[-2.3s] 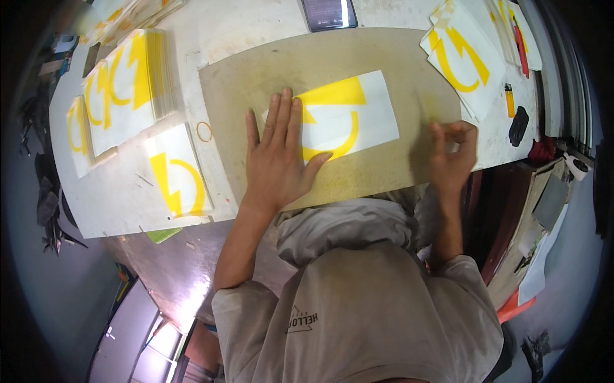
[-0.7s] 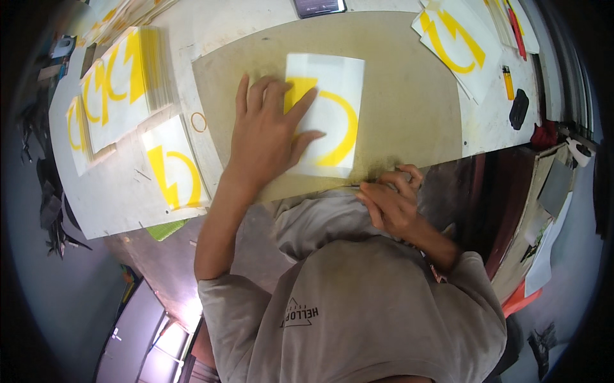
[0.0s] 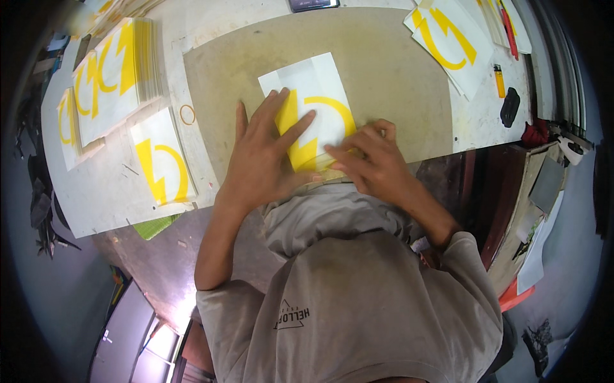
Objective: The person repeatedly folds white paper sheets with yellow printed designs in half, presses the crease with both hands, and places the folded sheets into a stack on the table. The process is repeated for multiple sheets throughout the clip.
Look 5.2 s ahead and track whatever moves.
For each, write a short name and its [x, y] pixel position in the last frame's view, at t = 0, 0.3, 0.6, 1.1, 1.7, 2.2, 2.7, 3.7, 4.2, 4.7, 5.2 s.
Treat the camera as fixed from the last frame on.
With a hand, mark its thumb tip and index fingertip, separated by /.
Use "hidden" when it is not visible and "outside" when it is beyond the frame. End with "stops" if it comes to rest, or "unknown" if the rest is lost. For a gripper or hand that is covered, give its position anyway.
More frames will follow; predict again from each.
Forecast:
white paper sheet with yellow design: [309, 115] [289, 104] [292, 101] [182, 146] [173, 157] [158, 160] stops
white paper sheet with yellow design: [449, 40] [449, 40] [449, 40] [449, 40] [449, 40] [451, 34] [315, 107] [325, 127] [321, 122] [320, 91] [301, 68]
translucent yellow plastic scraper: [328, 172] [357, 140] [373, 127] [400, 99] [411, 95] stops
left hand: [316, 167]/[311, 112] [300, 150]/[284, 104] [297, 140]/[283, 100] [193, 191]/[177, 192] [184, 210]/[183, 197] [198, 208]/[190, 189] [281, 102]/[286, 87] [266, 122]/[242, 96] [270, 131]/[286, 128] [294, 140]/[268, 71] [308, 128]/[311, 105]
right hand: [340, 162]/[330, 146] [372, 156]/[376, 137] [385, 143]/[389, 125] [422, 108]/[431, 94] [435, 106]/[443, 86] [448, 67]/[450, 53] [358, 154]/[357, 135] [373, 117]/[355, 112] [369, 90]/[348, 102] [368, 131]/[360, 95] [357, 90]/[361, 71]

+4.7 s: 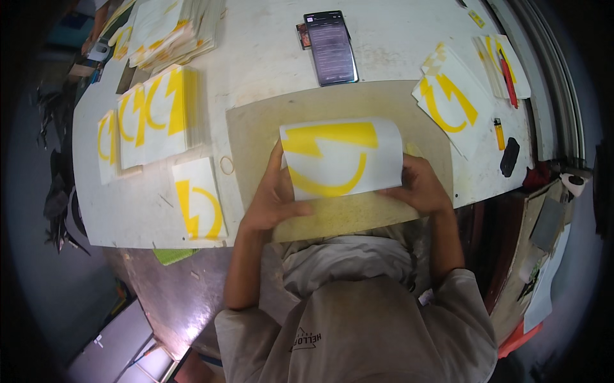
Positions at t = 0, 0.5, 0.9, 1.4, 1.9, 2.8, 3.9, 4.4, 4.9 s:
white paper sheet with yellow design: [341, 158] [326, 134] [324, 136] [324, 143] [322, 142] [328, 147] [334, 155] stops
left hand: [317, 199]/[299, 137] [329, 187]/[333, 168] [330, 179]/[327, 159] [323, 209]/[314, 176] [324, 208]/[320, 176] [324, 222]/[315, 195] [340, 198]/[313, 149] [340, 209]/[301, 123] [341, 201]/[320, 132]
right hand: [379, 192]/[374, 160] [372, 155]/[376, 137] [365, 174]/[367, 157] [353, 197]/[354, 178] [338, 214]/[336, 195] [330, 210]/[322, 188] [336, 161]/[336, 122] [375, 155]/[381, 118] [373, 199]/[378, 166]

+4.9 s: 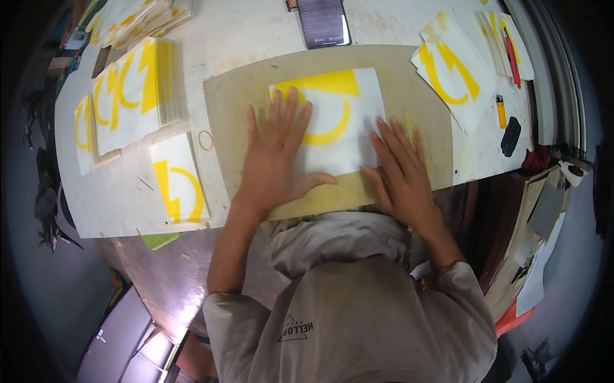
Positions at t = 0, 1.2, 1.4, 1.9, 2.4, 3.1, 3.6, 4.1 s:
white paper sheet with yellow design: [328, 123] [330, 141] stops
left hand: [331, 176]/[307, 99] [319, 190]/[317, 170] [319, 191]/[317, 172] [319, 190]/[316, 174] [309, 197]/[307, 174] [355, 201]/[338, 168] [337, 169]/[330, 132] [335, 166]/[305, 124]

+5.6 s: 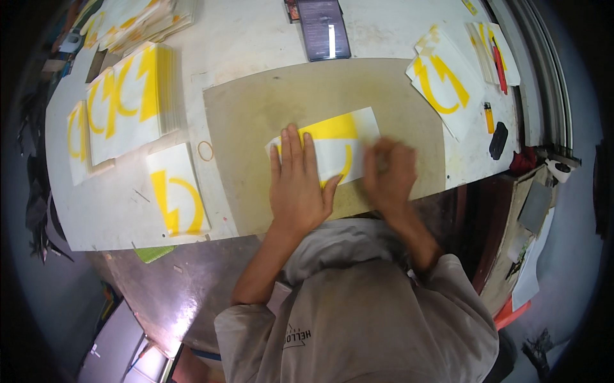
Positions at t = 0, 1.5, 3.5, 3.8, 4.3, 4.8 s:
white paper sheet with yellow design: [327, 150] [335, 169] [176, 190] [173, 191] stops
translucent yellow plastic scraper: [366, 142] [358, 225] [411, 151] stops
left hand: [335, 175]/[301, 133] [335, 192]/[328, 159] [187, 239]/[185, 228] [188, 241]/[184, 228] [267, 208]/[265, 188] [323, 189]/[325, 169]
right hand: [369, 149]/[378, 142] [365, 238]/[360, 230] [436, 132]/[449, 114] [441, 121]/[448, 106] [447, 118]/[447, 107] [452, 118]/[452, 109]

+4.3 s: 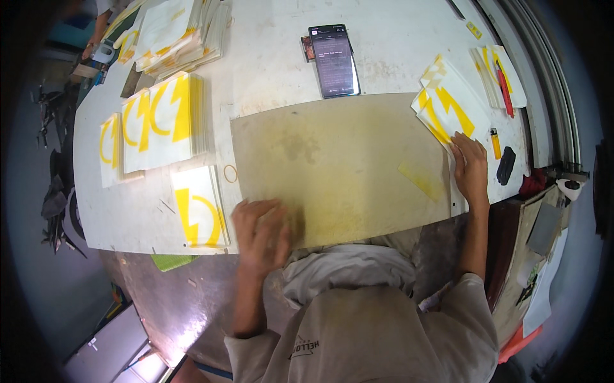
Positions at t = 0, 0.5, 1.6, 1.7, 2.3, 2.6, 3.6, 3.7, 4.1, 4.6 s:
white paper sheet with yellow design: [451, 115] [449, 114] [336, 186] [337, 191] [339, 193] [349, 192] [347, 185] [346, 178] [342, 160] [334, 155]
left hand: [282, 228]/[282, 209] [334, 213]/[335, 196] [286, 189]/[302, 186] [288, 192]/[303, 188] [299, 196]/[270, 171] [299, 204]/[307, 197] [302, 164]/[320, 170] [296, 162]/[316, 159] [317, 190]/[305, 159] [336, 199]/[339, 180]
right hand: [454, 148]/[455, 137] [459, 147]/[459, 139] [389, 181]/[388, 185] [392, 186]/[391, 189] [384, 190]/[375, 182] [386, 181]/[373, 178] [388, 161]/[374, 158] [392, 179]/[379, 163] [377, 179]/[378, 165] [379, 177]/[388, 166]

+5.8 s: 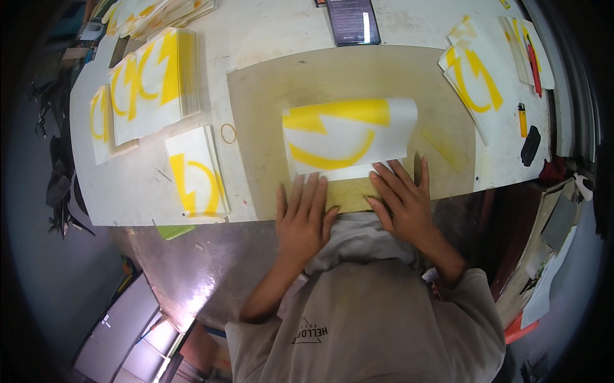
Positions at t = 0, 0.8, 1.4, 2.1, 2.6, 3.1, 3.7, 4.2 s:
white paper sheet with yellow design: [348, 139] [347, 152] [341, 127] [346, 125] [342, 130] stops
left hand: [335, 208]/[326, 179] [341, 218]/[327, 198] [345, 184]/[349, 165] [341, 184]/[311, 91] [333, 178]/[333, 142] [336, 179]/[334, 154] [340, 184]/[332, 153] [333, 187]/[324, 152]
right hand: [370, 200]/[371, 175] [393, 192]/[398, 178] [353, 164]/[348, 134] [332, 126]/[330, 90] [383, 171]/[377, 148] [374, 176]/[370, 155] stops

